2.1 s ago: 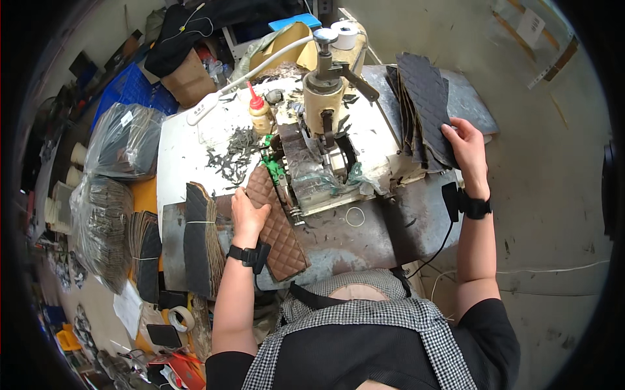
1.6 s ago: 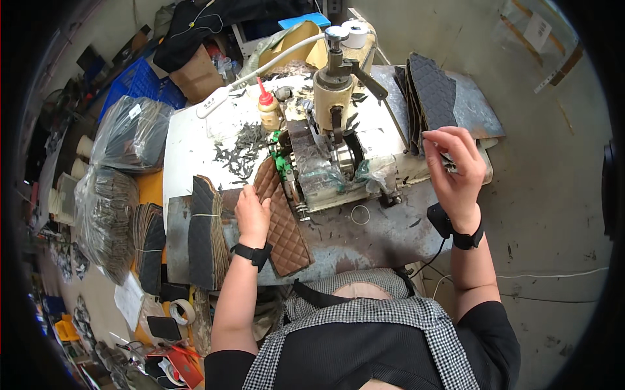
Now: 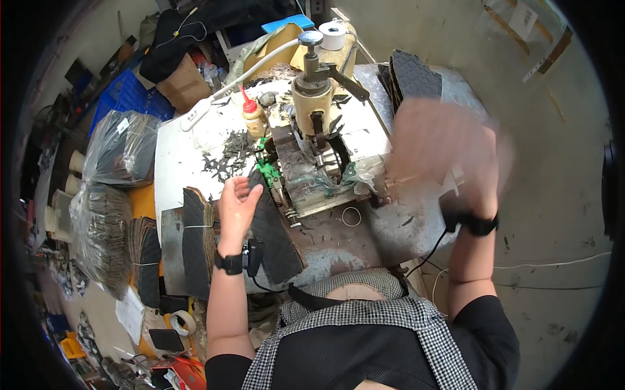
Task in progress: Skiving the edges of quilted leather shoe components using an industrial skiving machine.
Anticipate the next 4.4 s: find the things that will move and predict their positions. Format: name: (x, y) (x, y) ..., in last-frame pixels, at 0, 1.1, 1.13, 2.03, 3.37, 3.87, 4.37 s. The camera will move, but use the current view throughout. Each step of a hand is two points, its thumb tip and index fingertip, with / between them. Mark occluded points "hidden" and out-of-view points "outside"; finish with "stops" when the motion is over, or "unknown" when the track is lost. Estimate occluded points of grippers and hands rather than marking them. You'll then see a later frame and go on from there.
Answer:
curved brown quilted leather piece with black back: (439, 144) (419, 108) stops
curved brown quilted leather piece with black back: hidden hidden hidden hidden (370, 222) (382, 177) (464, 148)
small stack of quilted leather pieces: (273, 232) (280, 231) (278, 229) (295, 250) (266, 225) (288, 212) (276, 212)
left hand: (260, 187)/(248, 180) (276, 202)/(264, 188) (275, 201)/(266, 186) (320, 230)/(292, 211) (289, 228)/(290, 189) (304, 210)/(309, 184) (289, 211)/(294, 179)
right hand: (440, 123)/(439, 127) (338, 231)/(331, 221) (336, 238)/(328, 223) (331, 256)/(321, 246) (355, 223)/(346, 211) (372, 171)/(363, 172) (430, 148)/(434, 154)

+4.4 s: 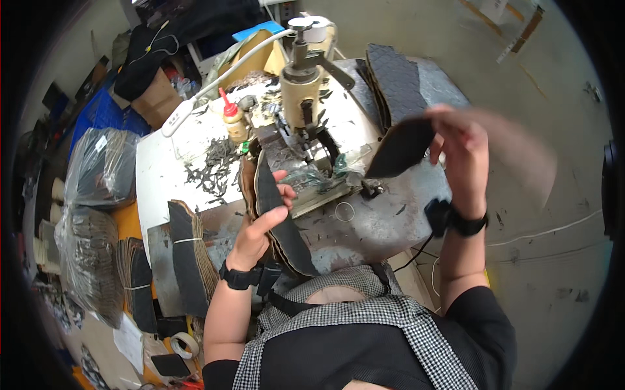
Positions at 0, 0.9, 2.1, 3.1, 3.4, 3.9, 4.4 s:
curved brown quilted leather piece with black back: (454, 127) (364, 99) stops
curved brown quilted leather piece with black back: hidden hidden (313, 212) (352, 198) (356, 183) (388, 201) (408, 89)
curved brown quilted leather piece with black back: hidden hidden (264, 219) (279, 239) (285, 242) (292, 245) (297, 230)
small stack of quilted leather pieces: (271, 213) (284, 210) (268, 221) (278, 237) (283, 240) (292, 242) (294, 229)
left hand: (285, 211)/(285, 177) (327, 223)/(295, 185) (292, 227)/(284, 193) (282, 223)/(288, 186) (286, 222)/(291, 191) (298, 218)/(305, 189) (282, 201)/(297, 189)
right hand: (423, 129)/(427, 135) (338, 219)/(316, 210) (330, 208)/(319, 201) (352, 187)/(340, 178) (359, 171)/(342, 167) (389, 173)/(390, 154) (428, 95)/(432, 85)

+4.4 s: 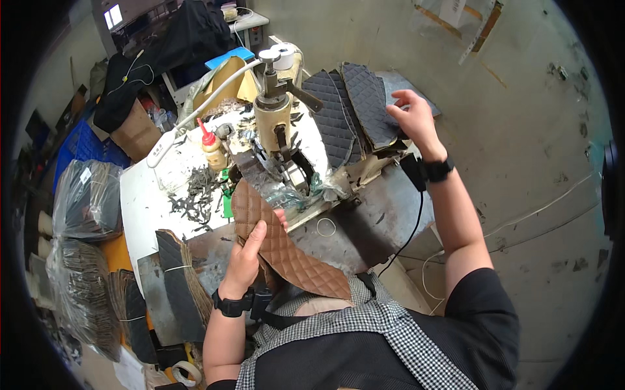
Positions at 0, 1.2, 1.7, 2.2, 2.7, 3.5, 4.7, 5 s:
curved brown quilted leather piece with black back: (278, 249) (288, 243) (292, 245) (297, 244) (289, 218) (371, 101) stops
curved brown quilted leather piece with black back: hidden (246, 247) (243, 243) (245, 238) (253, 224) (267, 231) (291, 241) (288, 201)
left hand: (262, 223)/(275, 211) (269, 257)/(281, 238) (261, 247)/(277, 234) (257, 235)/(271, 223) (265, 208)/(274, 196) (264, 218)/(262, 206) (281, 219)/(281, 211) (245, 208)/(263, 213)
right hand: (389, 106)/(392, 96) (310, 220)/(293, 211) (308, 221)/(290, 210) (311, 219)/(301, 207) (311, 199)/(303, 191) (395, 111)/(402, 105) (322, 195)/(317, 188) (305, 210)/(324, 214)

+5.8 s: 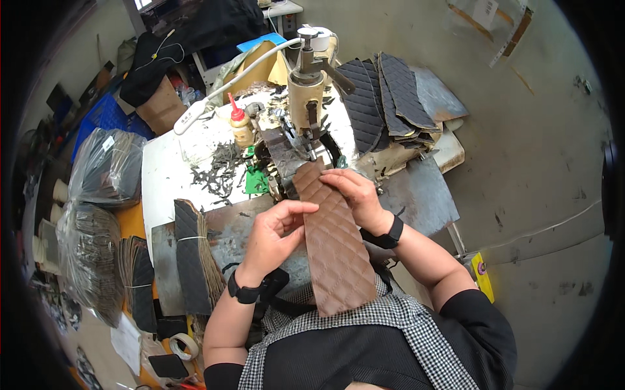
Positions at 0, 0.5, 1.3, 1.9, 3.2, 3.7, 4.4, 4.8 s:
curved brown quilted leather piece with black back: (334, 239) (424, 73) hidden hidden hidden hidden hidden hidden
thick stack of black quilted leather pieces: (391, 101) (406, 88) (378, 85) (386, 94) (397, 118) (405, 122) (433, 124) (332, 171)
left hand: (310, 226)/(315, 205) (373, 158)/(353, 128) (369, 124)/(382, 87) (396, 99)/(360, 86) (406, 99)/(393, 103) (408, 100)/(408, 105) (466, 149)/(412, 80) (374, 218)/(324, 176)
right hand: (335, 190)/(324, 178) (425, 86)/(425, 93) (387, 98)/(393, 91) (400, 87)/(393, 84) (406, 104)/(400, 102) (424, 94)/(409, 93) (464, 125)/(429, 113) (415, 167)/(384, 137)

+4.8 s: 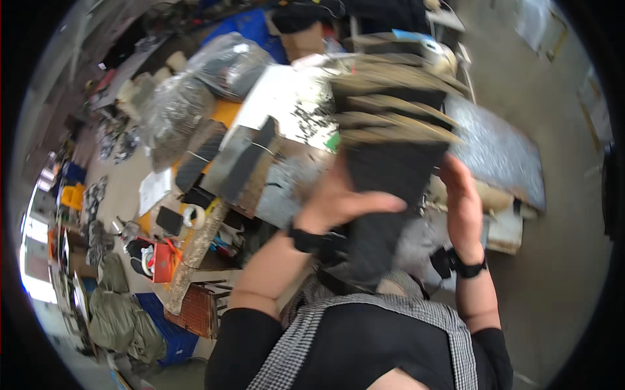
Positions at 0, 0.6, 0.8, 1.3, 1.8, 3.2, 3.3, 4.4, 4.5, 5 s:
thick stack of black quilted leather pieces: (389, 161) (303, 242) (329, 239) (362, 265) (331, 291) outside outside hidden hidden hidden
white rubber band: hidden (349, 233) (351, 251) (355, 313) outside hidden hidden hidden hidden hidden
left hand: (386, 209)/(376, 156) (300, 275)/(302, 233) (311, 274)/(323, 225) (299, 282)/(353, 258) (310, 324)/(353, 313) (363, 329)/(373, 325) (359, 322)/(370, 318) (258, 229)/(261, 220) (262, 226)/(266, 217) (243, 184)/(245, 180)
right hand: (449, 200)/(445, 162) (365, 234)/(359, 229) (350, 226)/(339, 206) (384, 263)/(387, 237) (360, 385)/(426, 368) outside outside (212, 318)/(202, 362) (243, 314)/(229, 353) (304, 262)/(313, 250)

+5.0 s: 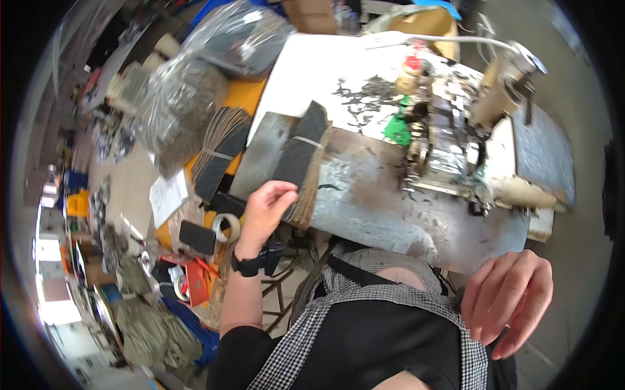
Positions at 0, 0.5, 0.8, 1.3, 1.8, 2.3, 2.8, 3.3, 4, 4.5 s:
banded bundle of dark quilted leather pieces: (219, 153) (219, 153) (219, 153) (219, 153) (219, 153) (219, 153) (219, 153) (218, 141) (205, 123) (403, 175)
left hand: (293, 195)/(293, 188) (319, 268)/(301, 280) (337, 284)/(325, 297) (345, 286)/(341, 293) (347, 275)/(342, 280) (329, 242)/(323, 244) (311, 197)/(283, 164) (256, 151)/(233, 134) (211, 149)/(177, 130) (367, 165)/(331, 127)
right hand: (487, 358)/(501, 351) (450, 285)/(450, 281) (443, 317)/(440, 310) (450, 338)/(454, 320) (456, 320)/(463, 305) (445, 305)/(454, 295) (424, 298)/(433, 289) (383, 261)/(396, 258) (377, 245)/(386, 244) (443, 183)/(414, 144)

